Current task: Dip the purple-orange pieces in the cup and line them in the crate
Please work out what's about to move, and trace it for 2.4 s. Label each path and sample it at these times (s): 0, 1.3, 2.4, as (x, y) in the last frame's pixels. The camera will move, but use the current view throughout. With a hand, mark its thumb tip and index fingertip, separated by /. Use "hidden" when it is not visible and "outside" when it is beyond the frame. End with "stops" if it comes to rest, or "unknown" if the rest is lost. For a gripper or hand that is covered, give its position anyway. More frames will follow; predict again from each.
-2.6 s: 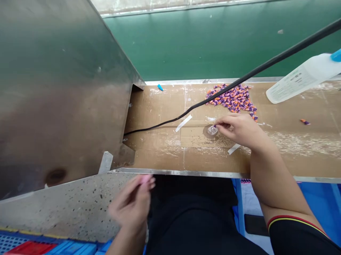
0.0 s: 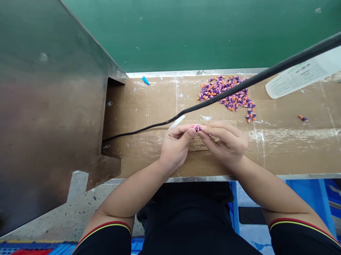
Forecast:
left hand: (197, 130)/(196, 128) (200, 137)/(203, 126) (201, 133)/(200, 128)
right hand: (199, 132)/(196, 130) (203, 130)/(202, 130) (334, 157)/(323, 152)

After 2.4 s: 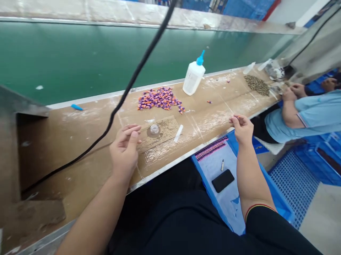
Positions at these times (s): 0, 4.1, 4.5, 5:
purple-orange piece: hidden (153, 128) (152, 126) (146, 124)
small pink piece: hidden (118, 192) (140, 131) (141, 129)
left hand: (138, 130)/(140, 129) (114, 181)/(121, 183) (140, 127)/(143, 134) (140, 129)/(142, 129)
right hand: (229, 118)/(227, 118) (154, 127)/(153, 131) (155, 126)/(152, 130) (145, 120)/(145, 124)

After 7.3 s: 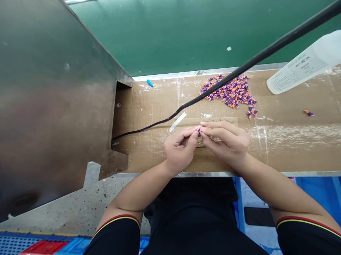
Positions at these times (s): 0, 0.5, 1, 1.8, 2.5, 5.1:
purple-orange piece: (199, 132) (201, 131) (239, 117) (309, 143) hidden hidden
small pink piece: (199, 128) (201, 127) (236, 117) (303, 142) hidden hidden
left hand: (196, 133)/(202, 128) (198, 138)/(205, 129) (197, 139)/(197, 119) (193, 137)/(201, 131) (201, 136)/(202, 137) (201, 136)/(206, 138)
right hand: (201, 132)/(200, 135) (203, 133)/(201, 134) (240, 122)/(236, 121) (305, 142)/(303, 141) (293, 173)/(297, 175) (289, 175)/(295, 175)

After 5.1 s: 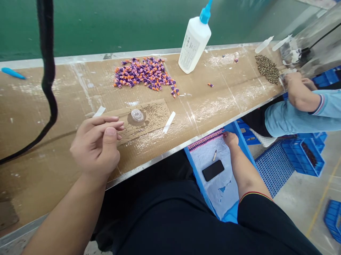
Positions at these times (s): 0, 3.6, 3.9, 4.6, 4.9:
purple-orange piece: hidden (139, 108) (136, 114) (135, 115) (133, 115)
right hand: (220, 136)/(223, 134) (139, 111)/(138, 113) (136, 113)/(135, 116) stops

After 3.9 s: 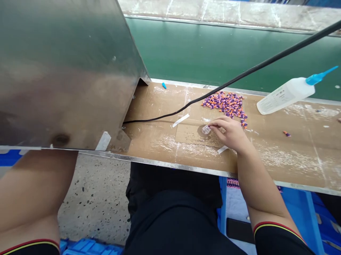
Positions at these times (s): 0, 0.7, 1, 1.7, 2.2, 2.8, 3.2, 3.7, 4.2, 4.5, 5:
purple-orange piece: (209, 127) (208, 127) (208, 126) (209, 121) (210, 120) (208, 121) (203, 121) stops
small pink piece: hidden hidden (198, 135) (199, 122) (199, 118) (200, 117) (200, 116) (201, 118) (202, 118) stops
right hand: (210, 127)/(207, 128) (209, 127)/(206, 129) (210, 126)/(206, 127) (211, 120)/(208, 122) (212, 118)/(209, 120) (208, 122)/(206, 122) (206, 123)/(202, 120) (205, 122)/(201, 119) (204, 123)/(202, 122) stops

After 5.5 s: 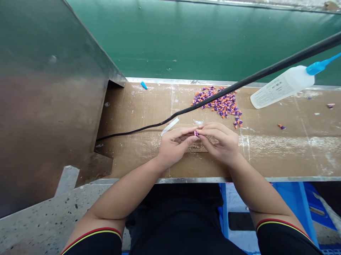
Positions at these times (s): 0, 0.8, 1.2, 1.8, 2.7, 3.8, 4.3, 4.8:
purple-orange piece: (196, 133) (206, 127) (202, 131) (194, 131) (195, 132) (242, 148) (258, 148) (285, 185)
small pink piece: (195, 132) (190, 129) (189, 129) (190, 128) (195, 128) (239, 148) (255, 147) (284, 183)
left hand: (199, 139)/(198, 128) (193, 130)/(193, 125) (191, 129)/(191, 127) (191, 127)/(191, 129) (195, 133)/(198, 129) (185, 127)/(194, 125) (190, 130)/(192, 127) (200, 132)/(193, 129)
right hand: (199, 135)/(194, 135) (208, 128)/(204, 129) (204, 132)/(198, 134) (197, 133)/(192, 129) (197, 133)/(194, 131) (245, 149)/(237, 145) (259, 150)/(257, 147) (278, 179)/(280, 183)

